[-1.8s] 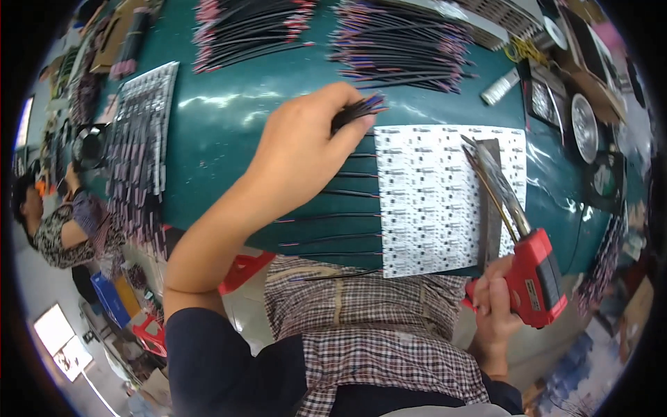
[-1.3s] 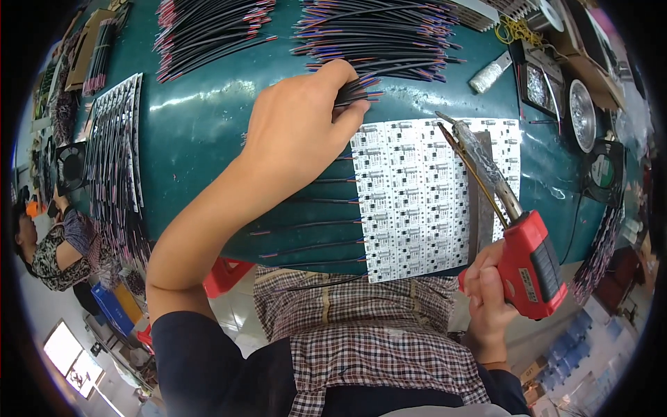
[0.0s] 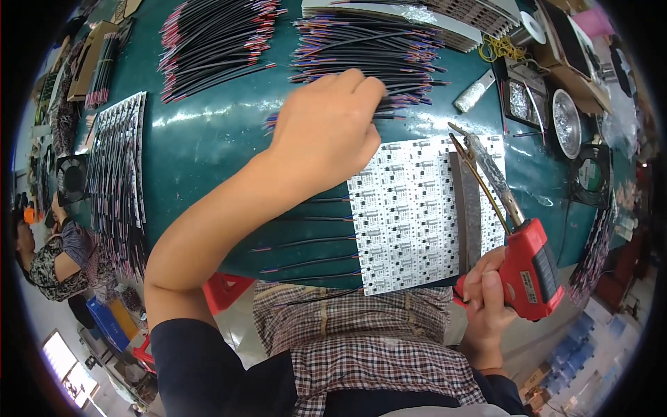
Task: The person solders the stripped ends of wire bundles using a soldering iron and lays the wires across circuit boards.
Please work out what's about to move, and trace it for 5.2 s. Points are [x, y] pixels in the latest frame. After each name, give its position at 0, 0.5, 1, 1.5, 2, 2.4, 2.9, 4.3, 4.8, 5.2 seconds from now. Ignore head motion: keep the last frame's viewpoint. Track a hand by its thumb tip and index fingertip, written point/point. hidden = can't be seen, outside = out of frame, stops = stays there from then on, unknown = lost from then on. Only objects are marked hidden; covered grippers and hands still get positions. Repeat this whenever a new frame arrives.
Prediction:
red soldering gun: [523, 250] [524, 247] [495, 250] [495, 251] [530, 254] [533, 248] [523, 237] [510, 234] [503, 232] [499, 237]
bunch of blue-tipped black wires: [384, 111] [394, 83] hidden hidden hidden hidden hidden hidden hidden hidden
bunch of red-tipped black wires: hidden hidden [222, 64] [214, 63] [190, 95] [200, 92] [262, 58] [180, 123] [194, 134] [334, 155]
left hand: [357, 121]/[374, 97] [370, 92]/[370, 80] [207, 81]/[216, 60] [200, 73]/[202, 58] [167, 49]/[184, 33] [175, 47]/[202, 34] [275, 53]/[272, 46] [203, 139]/[190, 128] [232, 139]/[219, 133] [350, 162]/[338, 143]
right hand: [485, 272]/[486, 265] [487, 269]/[487, 265] [461, 269]/[461, 278] [456, 273]/[459, 270] [485, 270]/[483, 269] [493, 268]/[490, 271] [477, 264]/[480, 258] [471, 262]/[478, 253] [461, 262]/[467, 251] [458, 267]/[466, 256]

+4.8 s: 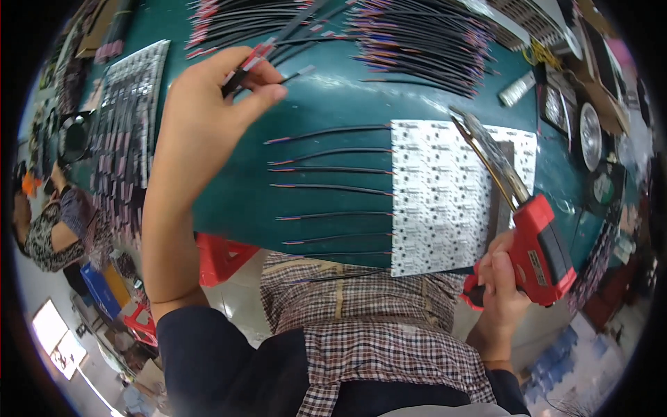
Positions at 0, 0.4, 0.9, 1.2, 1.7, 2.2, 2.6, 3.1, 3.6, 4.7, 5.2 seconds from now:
red soldering gun: [534, 229] [530, 233] [522, 228] [518, 226] [519, 224] [521, 228] [517, 230] [520, 234] [512, 240] [526, 247] [511, 249]
bunch of red-tipped black wires: [235, 79] [385, 126] [387, 131] [389, 133] [393, 131] [387, 124] [392, 126] [387, 121] [356, 129] [391, 130] [395, 154]
left hand: [279, 91]/[263, 83] [400, 137]/[390, 115] [400, 135]/[393, 119] [399, 134]/[392, 120] [401, 134]/[396, 122] [400, 130]/[397, 115] [403, 133]/[399, 115] [400, 131]/[398, 115] [390, 132]/[405, 123] [408, 137]/[399, 127] [401, 154]/[397, 144]
right hand: [493, 253]/[498, 243] [491, 257]/[496, 248] [486, 255]/[492, 235] [481, 253]/[484, 245] [483, 250]/[484, 243] [485, 255]/[489, 243] [483, 254]/[487, 250] [486, 258]/[488, 249] [476, 265]/[481, 262] [490, 271]/[491, 260] [473, 275]/[483, 257]

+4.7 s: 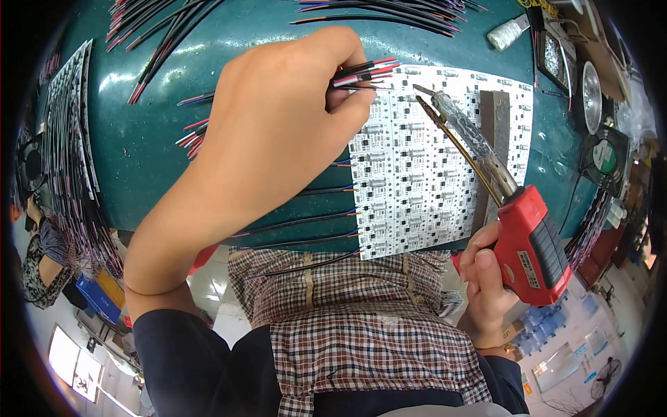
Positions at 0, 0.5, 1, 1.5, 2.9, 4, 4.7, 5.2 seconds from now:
red soldering gun: [523, 222] [503, 222] [502, 220] [506, 224] [500, 234] [506, 246] [491, 238] [497, 242]
bunch of red-tipped black wires: [338, 81] [347, 111] [351, 112] [344, 102] [354, 108] [345, 139] [350, 136] [345, 124]
left hand: [362, 88]/[347, 77] [357, 111]/[348, 98] [351, 112]/[346, 100] [367, 105]/[350, 93] [366, 111]/[353, 101] [365, 138]/[351, 129] [364, 136]/[348, 131] [364, 133]/[351, 125]
right hand: [479, 251]/[480, 235] [459, 255]/[470, 228] [459, 250]/[464, 244] [460, 256]/[468, 243] [460, 260]/[462, 257] [462, 274]/[470, 256] [444, 272]/[451, 248] [458, 268]/[463, 253]

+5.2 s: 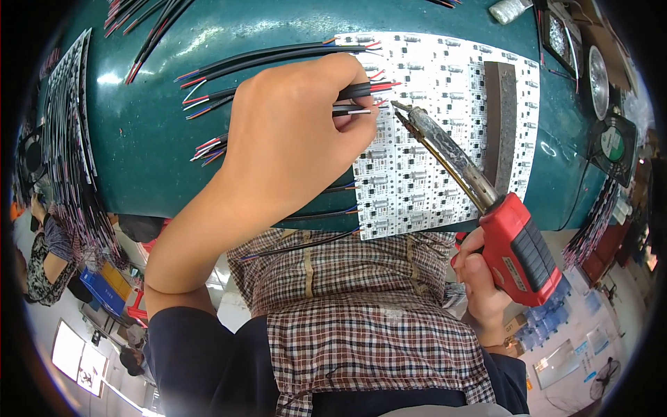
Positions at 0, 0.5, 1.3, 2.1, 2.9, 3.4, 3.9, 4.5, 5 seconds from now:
red soldering gun: [507, 226] [500, 226] [499, 232] [515, 236] [491, 237] [489, 234] [496, 237] [499, 238] [492, 243]
bunch of red-tipped black wires: [344, 96] [348, 98] [349, 90] [337, 71] [350, 137] [354, 142] [347, 133] [348, 131] [351, 127]
left hand: [364, 106]/[350, 97] [364, 108]/[350, 99] [361, 105]/[354, 92] [352, 72]/[344, 62] [365, 134]/[355, 128] [363, 137]/[360, 130] [366, 132]/[356, 125] stops
right hand: [465, 253]/[470, 237] [459, 256]/[464, 251] [458, 261]/[461, 254] [473, 262]/[473, 256] [450, 267]/[455, 258] [451, 264]/[458, 260] [457, 265]/[460, 257] [456, 268]/[458, 265] [455, 271]/[458, 268]

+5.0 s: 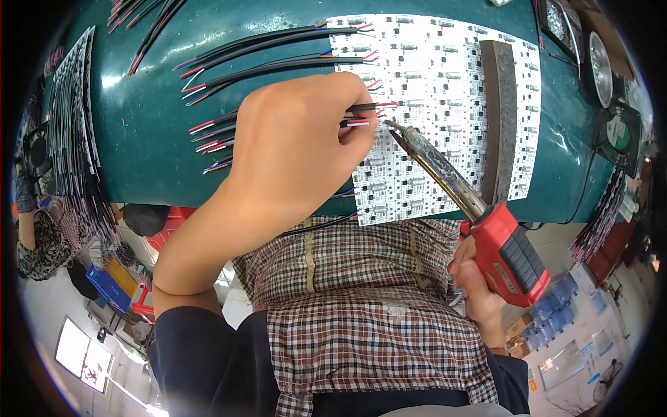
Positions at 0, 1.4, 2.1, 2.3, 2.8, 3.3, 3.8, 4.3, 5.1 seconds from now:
red soldering gun: [497, 234] [496, 245] [494, 240] [495, 241] [490, 242] [489, 244] [486, 246] [487, 256] [506, 300]
bunch of red-tipped black wires: [349, 113] [354, 139] [353, 133] [346, 123] [349, 120] stops
left hand: [366, 118]/[357, 110] [367, 144]/[353, 136] [361, 135]/[349, 131] [362, 137]/[349, 129] [358, 138]/[349, 132] [361, 137]/[351, 131] [364, 136]/[350, 130] unknown
right hand: [459, 262]/[462, 260] [452, 274]/[455, 257] [453, 267]/[457, 258] [453, 269]/[456, 261] [448, 273]/[452, 261] [446, 276]/[451, 259] [443, 275]/[448, 261] [444, 279]/[450, 262] [471, 295]/[482, 286]

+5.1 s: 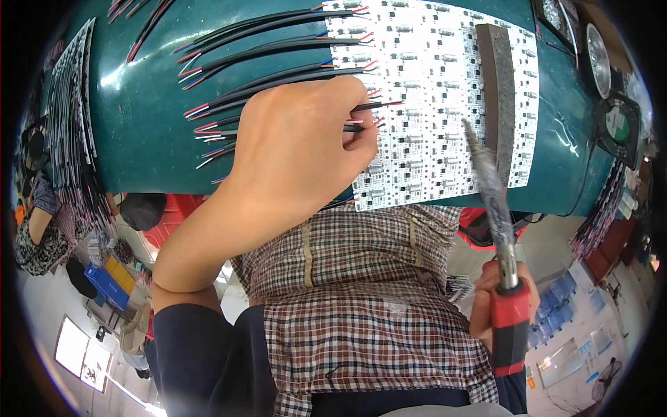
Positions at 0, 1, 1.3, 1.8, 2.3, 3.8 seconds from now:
red soldering gun: [509, 297] [499, 262] [489, 251] [483, 247] [491, 250] [497, 259]
bunch of red-tipped black wires: [354, 111] [352, 162] [351, 158] [351, 160] [344, 148] [247, 126]
left hand: [364, 126]/[351, 120] [369, 157]/[370, 147] [361, 147]/[353, 149] [358, 148]/[353, 151] [364, 145]/[355, 144] [360, 147]/[364, 147]
right hand: [473, 292]/[485, 282] [453, 285]/[455, 270] [445, 280]/[448, 265] [442, 274]/[447, 264] [447, 278]/[450, 265] [451, 281]/[453, 272]

